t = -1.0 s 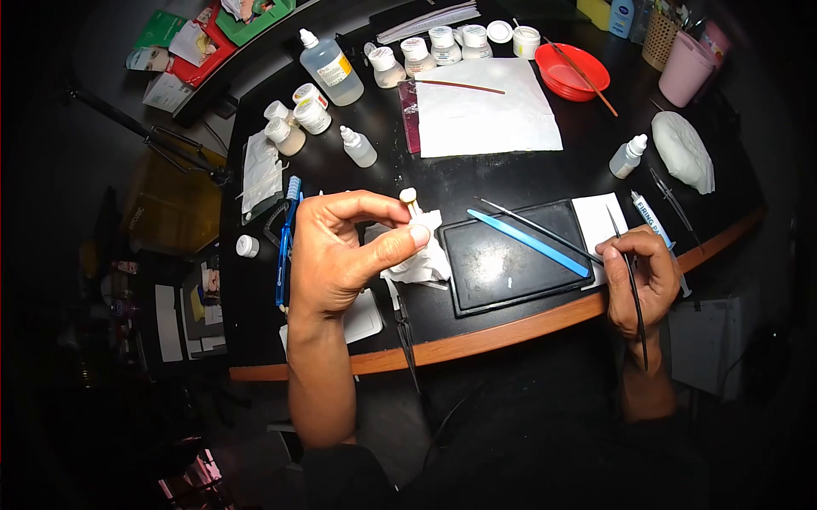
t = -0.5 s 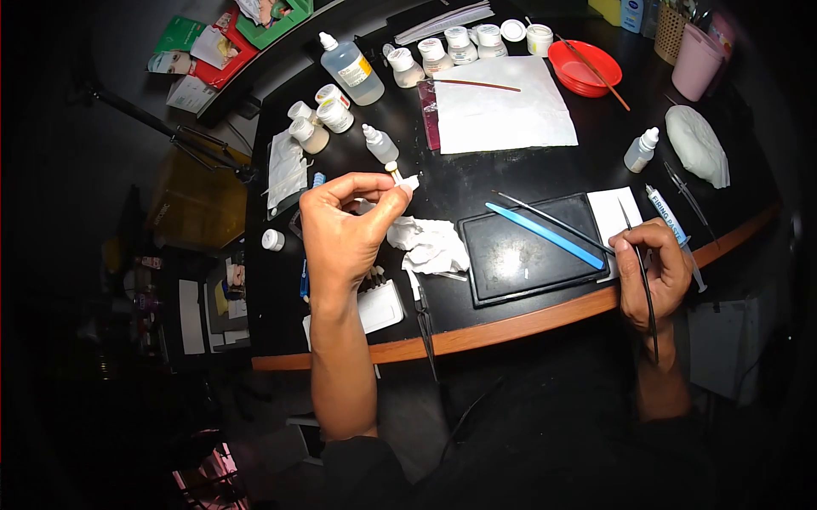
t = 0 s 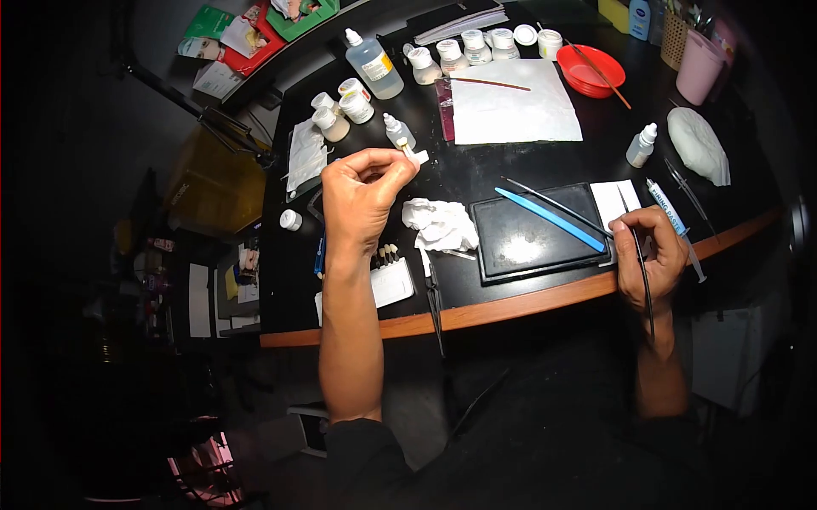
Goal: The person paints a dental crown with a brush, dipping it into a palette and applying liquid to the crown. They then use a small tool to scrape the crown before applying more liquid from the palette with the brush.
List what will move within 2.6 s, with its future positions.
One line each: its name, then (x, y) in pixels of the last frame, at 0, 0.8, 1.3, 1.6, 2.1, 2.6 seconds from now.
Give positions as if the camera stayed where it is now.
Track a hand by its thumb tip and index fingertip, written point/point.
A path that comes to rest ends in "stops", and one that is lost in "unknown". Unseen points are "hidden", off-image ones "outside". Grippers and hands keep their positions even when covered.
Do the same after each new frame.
dental crown on a holder peg: (406, 148) (405, 146) (407, 146) (409, 147) (403, 146) (378, 163)
thin dark-handled brush: (642, 265) (637, 262) (640, 261) (642, 260) (641, 226) (633, 236)
left hand: (410, 164)/(408, 158) (411, 167)/(411, 161) (414, 168)/(412, 162) (412, 167)/(412, 160) (409, 165)/(406, 158) (388, 185)/(382, 178)

